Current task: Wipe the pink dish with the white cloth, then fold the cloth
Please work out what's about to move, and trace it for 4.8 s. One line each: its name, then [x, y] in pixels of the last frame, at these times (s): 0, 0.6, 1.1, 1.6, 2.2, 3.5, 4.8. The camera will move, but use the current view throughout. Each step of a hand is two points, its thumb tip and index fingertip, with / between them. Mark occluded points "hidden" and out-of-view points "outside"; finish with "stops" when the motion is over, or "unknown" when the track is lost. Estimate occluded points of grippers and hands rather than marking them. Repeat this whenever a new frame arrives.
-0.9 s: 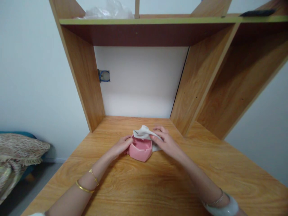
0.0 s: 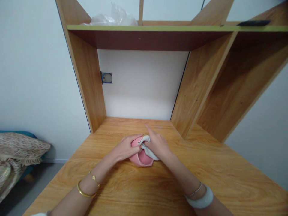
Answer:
pink hexagonal dish: [141, 153] [143, 145] [142, 138] [142, 148] [144, 145] [142, 141] [142, 135]
white cloth: [148, 149] [154, 150] [152, 149] [153, 152] [155, 154] [150, 151] [149, 150]
left hand: [140, 148]/[146, 138] [141, 147]/[139, 129] [144, 145]/[138, 125] [141, 148]/[142, 129] [141, 150]/[142, 130] [140, 146]/[140, 129] [141, 141]/[134, 124]
right hand: [146, 142]/[145, 126] [150, 139]/[154, 122] [151, 136]/[154, 126] [149, 140]/[149, 121] [151, 139]/[154, 120] [150, 139]/[153, 121] [152, 137]/[153, 123]

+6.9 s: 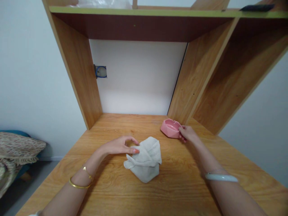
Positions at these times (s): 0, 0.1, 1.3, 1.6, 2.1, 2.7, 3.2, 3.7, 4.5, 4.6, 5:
white cloth: [145, 159] [145, 159] [139, 156] [136, 155] [140, 155] [140, 145] [141, 151] [140, 148] stops
right hand: [177, 129]/[175, 132] [177, 129]/[175, 133] [161, 145]/[159, 141] [158, 158]/[155, 156] [159, 141]/[156, 143] [158, 128]/[156, 129] [159, 137]/[158, 138] [160, 138]/[158, 139] [157, 145]/[155, 144] [157, 146]/[156, 145] [158, 143]/[158, 143]

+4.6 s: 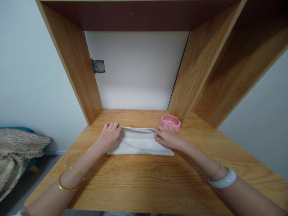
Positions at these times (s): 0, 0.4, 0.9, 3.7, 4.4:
white cloth: [140, 142] [140, 141] [140, 145] hidden [177, 139]
left hand: [120, 138]/[121, 134] [120, 138]/[121, 134] [113, 140]/[120, 139] [122, 137]/[119, 142] [132, 138]/[129, 130]
right hand: [156, 140]/[155, 139] [157, 137]/[157, 137] [169, 143]/[161, 144] unknown

